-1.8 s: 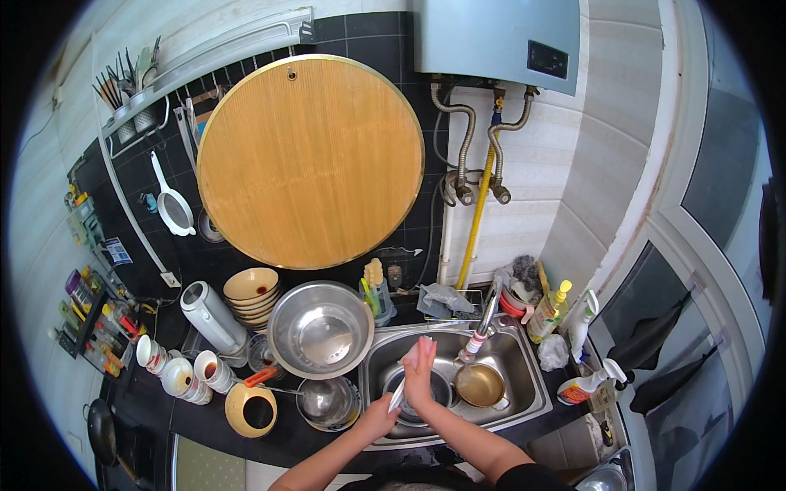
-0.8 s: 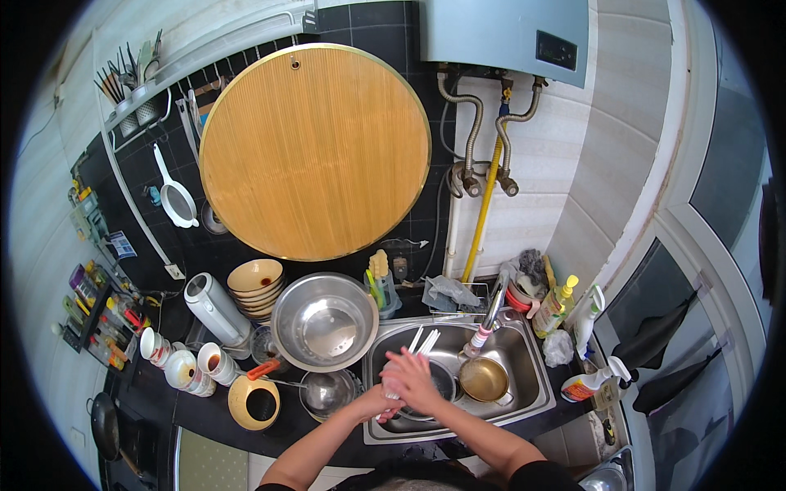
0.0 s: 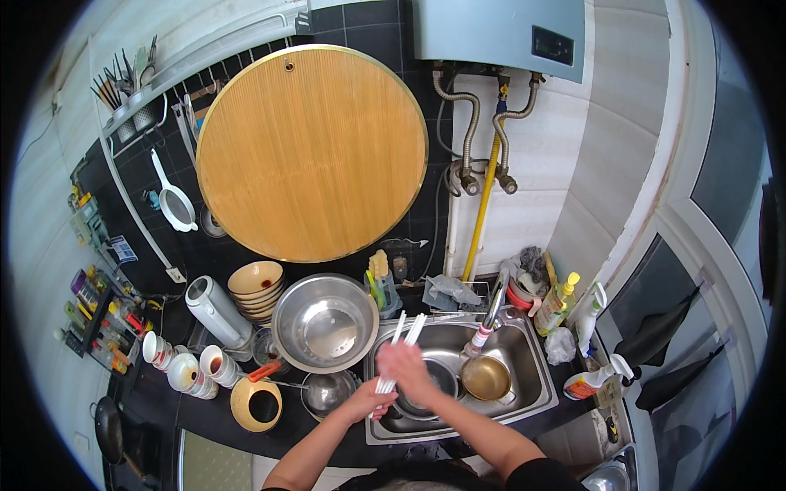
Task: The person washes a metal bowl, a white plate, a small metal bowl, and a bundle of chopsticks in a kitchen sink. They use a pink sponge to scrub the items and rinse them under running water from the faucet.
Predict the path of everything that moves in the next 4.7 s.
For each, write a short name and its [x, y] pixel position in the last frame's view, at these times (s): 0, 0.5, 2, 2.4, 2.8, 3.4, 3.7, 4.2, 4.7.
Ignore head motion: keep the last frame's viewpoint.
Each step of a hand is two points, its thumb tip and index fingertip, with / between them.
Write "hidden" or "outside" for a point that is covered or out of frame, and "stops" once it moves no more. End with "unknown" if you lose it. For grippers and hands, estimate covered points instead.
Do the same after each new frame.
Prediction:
bundle of white chopsticks: [399, 354] [409, 363] [396, 362] [397, 362] [409, 359] [409, 364] [401, 347] [399, 391] [403, 376]
pink sponge cloth: [389, 360] [424, 328] [380, 382] [388, 364] [431, 330] [431, 331] [398, 358] [390, 390] [426, 364]
left hand: [397, 397]/[392, 393] [405, 403]/[401, 397] [392, 394]/[393, 393] [392, 392]/[391, 391] [394, 395]/[400, 399] [398, 393]/[394, 399] [393, 379]/[399, 393] [378, 388]/[390, 405] [391, 408]/[384, 403]
right hand: [392, 369]/[382, 358] [409, 341]/[415, 327] [386, 388]/[377, 372] [381, 375]/[375, 357] [436, 317]/[431, 316] [418, 330]/[440, 319] [401, 342]/[388, 339] [396, 394]/[387, 384] [414, 369]/[430, 353]

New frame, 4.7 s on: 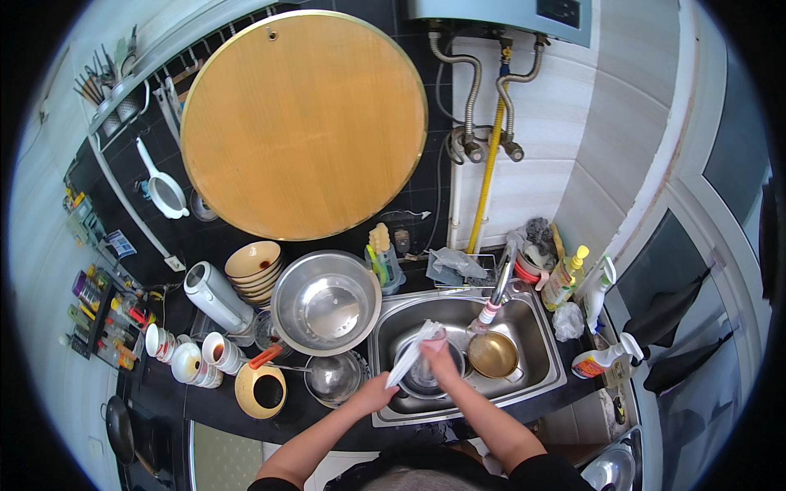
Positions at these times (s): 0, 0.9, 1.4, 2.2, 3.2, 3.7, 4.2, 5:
bundle of white chopsticks: [410, 355] [341, 338] [324, 315] [332, 316] [330, 318] [330, 317] [336, 324] [328, 322]
pink sponge cloth: [434, 341] [440, 363] [435, 368] [385, 354] [382, 348] [388, 341] [392, 347] [454, 365]
left hand: [398, 389]/[391, 384] [314, 375]/[311, 372] [308, 339]/[307, 331] [322, 338]/[309, 322] [326, 331]/[306, 319] [328, 335]/[309, 322] [331, 340]/[312, 326] [368, 332]/[354, 312]
right hand: [422, 347]/[437, 330] [436, 346]/[435, 347] [430, 355]/[431, 354] [376, 345]/[376, 333] [374, 337]/[375, 327] [379, 328]/[381, 318] [383, 335]/[384, 327] [443, 358]/[446, 350]

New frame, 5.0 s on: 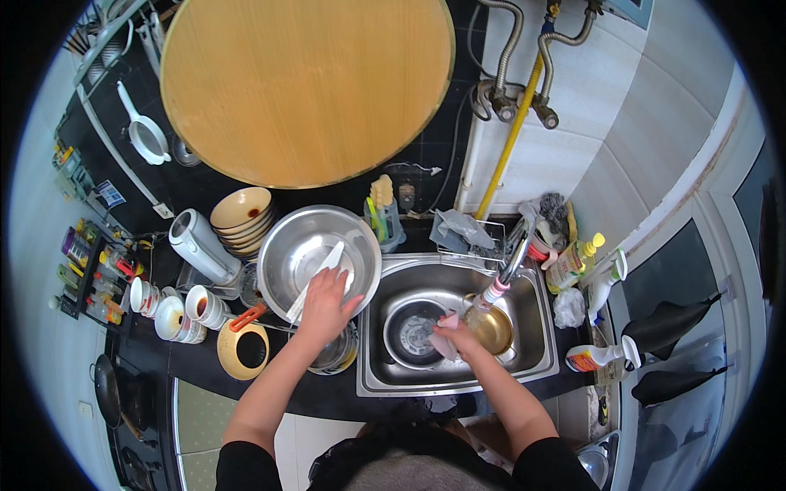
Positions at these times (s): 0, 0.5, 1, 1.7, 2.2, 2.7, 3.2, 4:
pink sponge cloth: [446, 338] [444, 370] [452, 351] [471, 366] [455, 338] [455, 313] [441, 312] [429, 321]
metal spoon: hidden hidden [395, 366] [416, 358] [436, 349] [437, 344] [435, 346] [418, 338]
left hand: [358, 298]/[345, 274] [403, 369]/[404, 367] [413, 377]/[412, 378] [418, 375]/[413, 372] [431, 356]/[434, 344] [427, 357]/[429, 362] [418, 361]/[423, 367] [412, 348]/[419, 353]
right hand: [435, 329]/[439, 320] [432, 367]/[433, 359] [443, 360]/[446, 349] [461, 366]/[466, 353] [451, 329]/[449, 328] [440, 304]/[440, 309] [431, 304]/[428, 314] [408, 333]/[429, 301]

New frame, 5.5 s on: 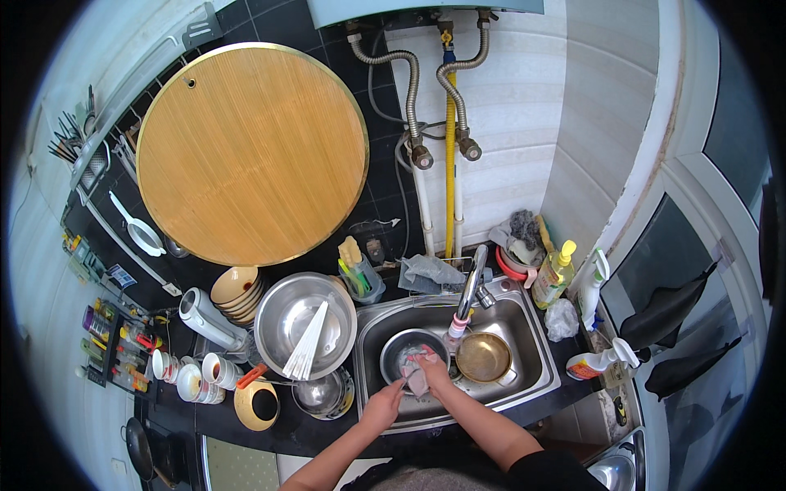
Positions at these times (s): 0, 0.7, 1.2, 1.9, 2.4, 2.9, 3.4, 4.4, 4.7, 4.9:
bundle of white chopsticks: [308, 341] [308, 341] [308, 341] [308, 341] [308, 341] [308, 341] [307, 339] [313, 328] [376, 373] [407, 382]
pink sponge cloth: [418, 374] [429, 361] [417, 366] [418, 368] [467, 382] [471, 286] [447, 277] stops
metal spoon: [404, 379] [412, 383] [410, 384] [410, 388] [330, 342] [334, 338] [329, 333] [329, 332] [385, 381] [422, 385]
left hand: [402, 392]/[402, 380] [405, 394]/[413, 396] [402, 385]/[409, 386] [401, 384]/[405, 388] [325, 366]/[325, 361] [330, 364]/[330, 357] [320, 350]/[314, 349] [310, 358]/[304, 349] [353, 398]/[352, 389] [386, 402]/[385, 395]
right hand: [416, 353]/[418, 346] [425, 364]/[424, 350] [416, 372]/[409, 363] [419, 372]/[411, 363] [465, 375]/[462, 367] [472, 288]/[469, 282] [470, 285]/[465, 276] [476, 340]/[473, 336] [455, 330]/[446, 331] [448, 331]/[439, 333]

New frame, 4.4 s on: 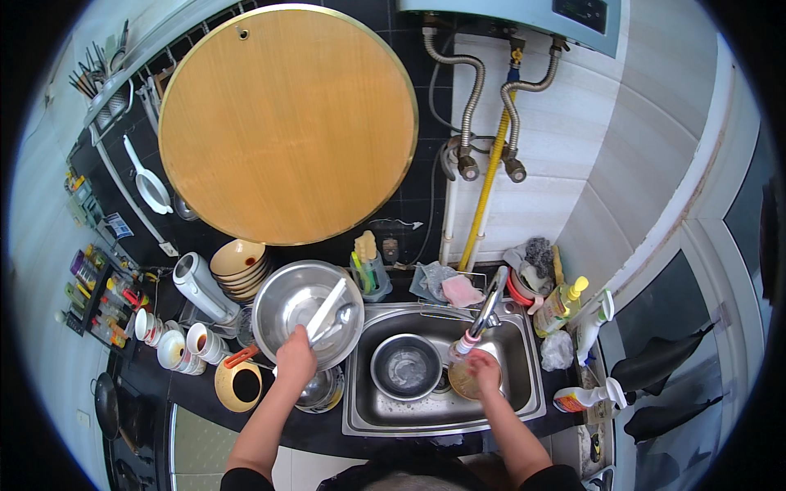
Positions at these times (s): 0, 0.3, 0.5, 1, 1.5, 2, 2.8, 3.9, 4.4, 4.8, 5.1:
bundle of white chopsticks: [317, 319] [376, 376] [402, 388] [454, 355] [455, 356] [472, 357] [501, 356] [428, 374] [413, 365] [424, 372] [440, 376]
metal spoon: [333, 325] [382, 385] [415, 393] [466, 356] hidden hidden hidden [454, 363] [418, 379] [442, 362] [459, 349]
left hand: [308, 349]/[303, 339] [346, 397]/[346, 387] [377, 405]/[376, 397] [437, 379]/[435, 370] [436, 378]/[429, 367] [428, 352]/[434, 357] [465, 342]/[473, 346] [412, 384]/[416, 392] [403, 391]/[399, 396] [411, 395]/[409, 398] [428, 395]/[430, 399]
right hand: [474, 357]/[472, 353] [454, 344]/[445, 343] [447, 343]/[438, 344] [456, 355]/[446, 352] [460, 344]/[451, 344] [479, 350]/[479, 341] [516, 348]/[512, 342] [440, 358]/[424, 356] [446, 355]/[442, 348] [450, 356]/[441, 351] [447, 360]/[438, 355]

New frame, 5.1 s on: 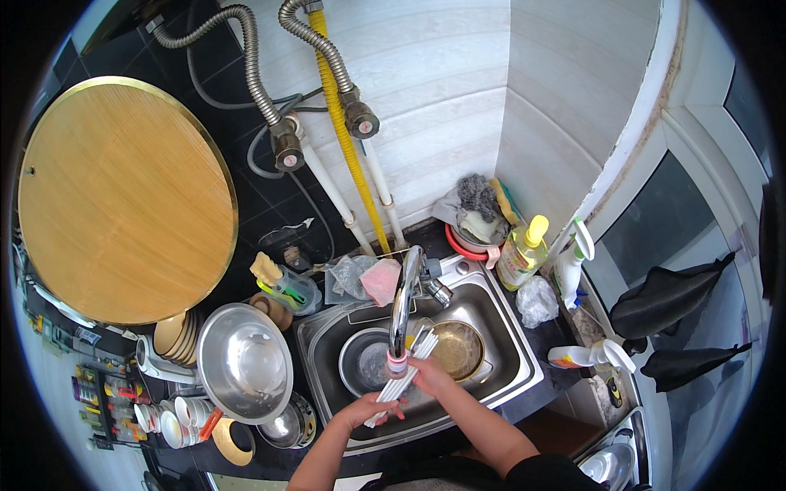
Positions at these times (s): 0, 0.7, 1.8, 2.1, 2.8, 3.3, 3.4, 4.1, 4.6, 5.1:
bundle of white chopsticks: [402, 379] [401, 372] [459, 343] [452, 337] [405, 366] [397, 381] [397, 382] [389, 398] stops
metal spoon: [416, 339] hidden hidden hidden [397, 388] [409, 370] [411, 366] [428, 340] stops
left hand: [398, 402]/[405, 402] [391, 402]/[399, 396] [410, 333]/[426, 340] [397, 325]/[414, 334] [355, 367]/[362, 368] [389, 396]/[397, 400] [394, 398]/[398, 401] [388, 414]/[394, 416] [389, 411]/[395, 413] [391, 406]/[398, 408]
right hand: [408, 354]/[397, 351] [408, 347]/[398, 343] [474, 324]/[464, 322] [465, 322]/[455, 319] [412, 350]/[405, 344] [409, 355]/[403, 350] [408, 355]/[402, 349] [418, 342]/[406, 341] [410, 353]/[403, 344] [418, 342]/[404, 344]

